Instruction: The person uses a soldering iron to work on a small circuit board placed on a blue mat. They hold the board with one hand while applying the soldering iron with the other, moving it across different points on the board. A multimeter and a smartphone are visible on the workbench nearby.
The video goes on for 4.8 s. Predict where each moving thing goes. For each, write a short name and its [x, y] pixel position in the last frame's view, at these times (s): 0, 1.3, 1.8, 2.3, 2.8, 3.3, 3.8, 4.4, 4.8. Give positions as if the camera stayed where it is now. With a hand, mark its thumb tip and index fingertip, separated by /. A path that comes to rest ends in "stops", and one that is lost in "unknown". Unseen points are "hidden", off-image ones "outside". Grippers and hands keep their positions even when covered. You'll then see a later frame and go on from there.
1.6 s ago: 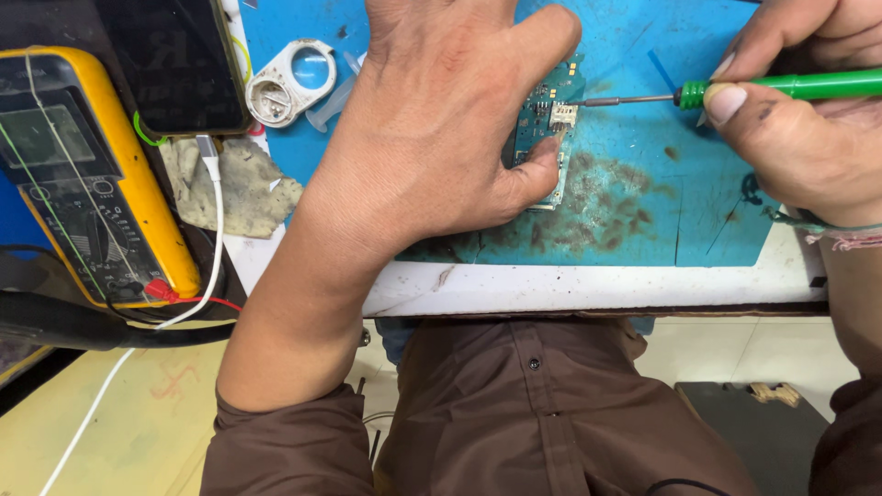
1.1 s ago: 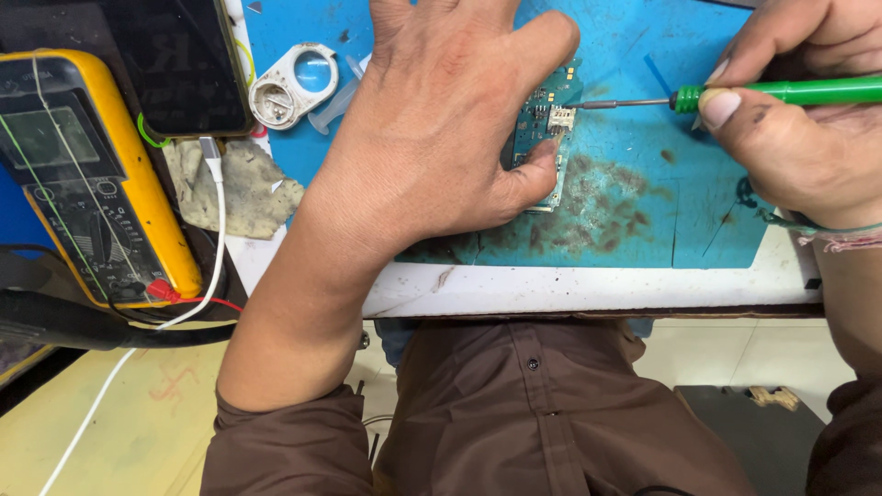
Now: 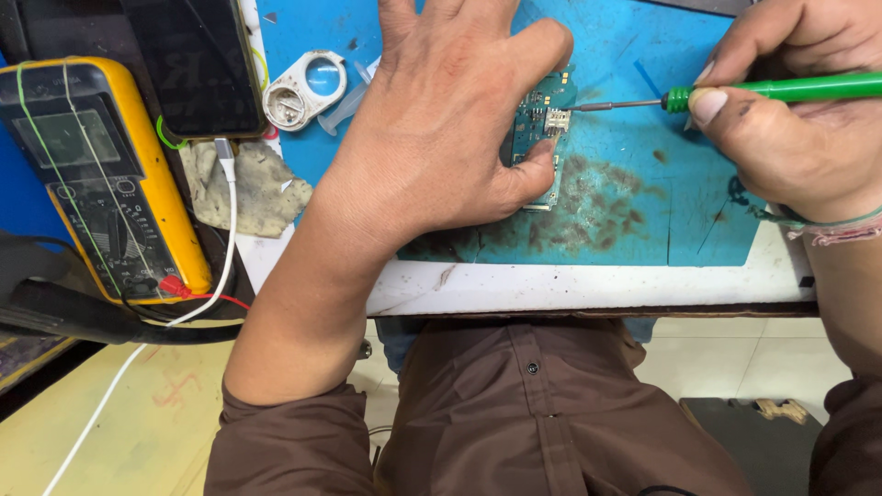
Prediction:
green-handled soldering iron: [752, 90] [739, 107] [737, 107] [737, 108] [731, 111] [739, 109] [742, 107] [785, 53] [826, 29]
left hand: [547, 152]/[541, 75] [530, 162]/[540, 65] [530, 163]/[540, 66] [530, 163]/[539, 67] [528, 165]/[541, 64] [532, 164]/[545, 62] [535, 162]/[546, 63] [473, 64]/[489, 38] [459, 68]/[494, 39]
right hand: [706, 94]/[728, 89] [692, 108]/[715, 101] [697, 115]/[716, 101] [697, 115]/[715, 99] [690, 115]/[711, 104] [695, 113]/[716, 102] [701, 110]/[724, 99] [813, 51]/[780, 92] [835, 47]/[787, 82]

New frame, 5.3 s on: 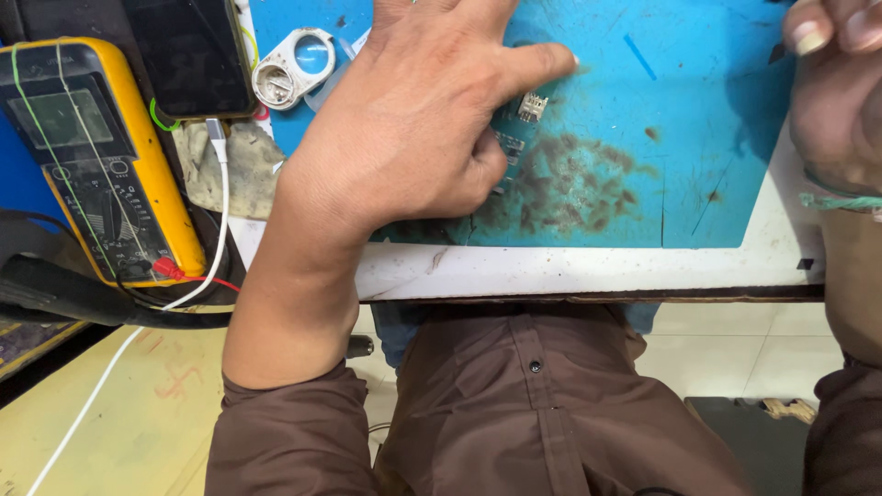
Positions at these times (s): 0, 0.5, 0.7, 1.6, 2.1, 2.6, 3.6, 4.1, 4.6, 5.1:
green-handled soldering iron: [838, 15] [840, 24] [841, 28] [743, 92] [725, 99] [732, 99] stops
small teal circuit board: [518, 120] [549, 81] [553, 85] [567, 50] stops
left hand: [484, 134]/[556, 55] [535, 121]/[486, 64] [514, 135]/[493, 59] [507, 83]/[497, 83] [506, 96]/[515, 78] [509, 95]/[517, 78] [510, 96]/[507, 87] stops
right hand: [871, 10]/[810, 40] [855, 28]/[798, 33] [800, 56]/[786, 30] [692, 88]/[725, 69] [676, 102]/[707, 72] [682, 98]/[710, 79] [691, 97]/[723, 75] stops

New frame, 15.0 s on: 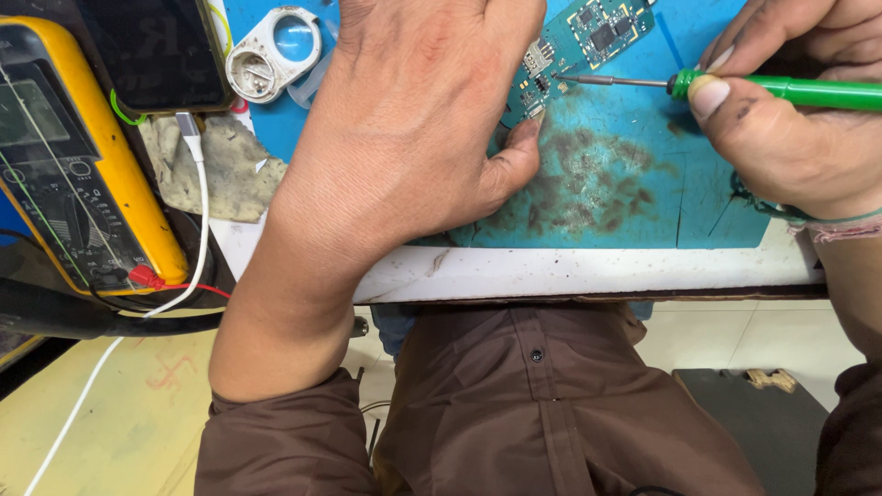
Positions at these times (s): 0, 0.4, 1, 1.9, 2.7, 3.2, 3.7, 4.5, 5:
green-handled soldering iron: [759, 88] [757, 89] [764, 88] [759, 108] [753, 112] stops
small teal circuit board: [564, 54] [561, 54] [560, 56] [564, 91] stops
left hand: [515, 121]/[522, 1] [514, 120]/[518, 2] [514, 126]/outside [506, 139]/[524, 67] [513, 135]/[519, 67] [514, 135]/[511, 72] [515, 137]/[507, 76] [510, 139]/[521, 66] [522, 137]/[518, 70]
right hand: [708, 89]/[724, 81] [709, 90]/[727, 80] [719, 88]/[739, 79] [705, 104]/[737, 83] [693, 105]/[731, 92] [694, 110]/[730, 86] [694, 105]/[732, 92] [686, 109]/[725, 96] [693, 107]/[725, 86]

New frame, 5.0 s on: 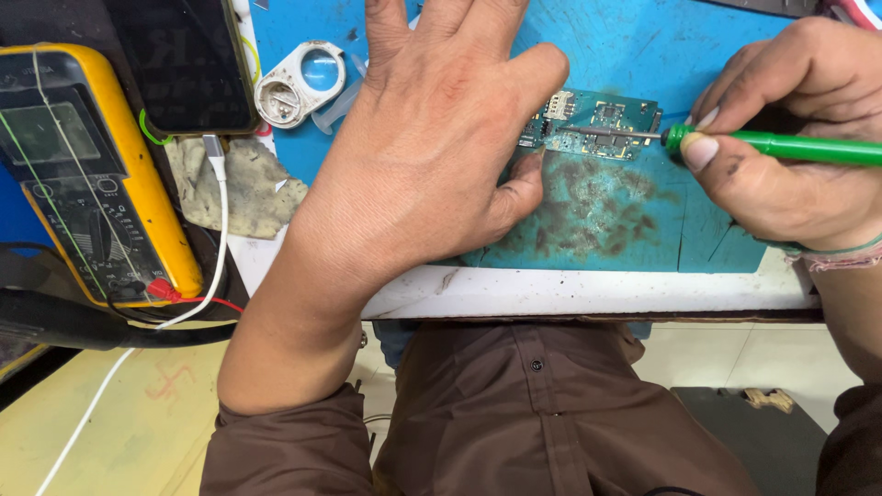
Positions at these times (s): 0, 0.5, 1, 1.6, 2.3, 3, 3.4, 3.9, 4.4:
green-handled soldering iron: [751, 142] [751, 144] [774, 127] [764, 135] [763, 138] [760, 139] [755, 137] [757, 139] [758, 144]
right hand: [696, 135]/[727, 117] [699, 135]/[728, 116] [713, 128]/[749, 112] [712, 133]/[742, 111] [707, 134]/[742, 113] [707, 136]/[735, 116] [705, 138]/[734, 119] [698, 132]/[731, 118] [692, 137]/[729, 131]

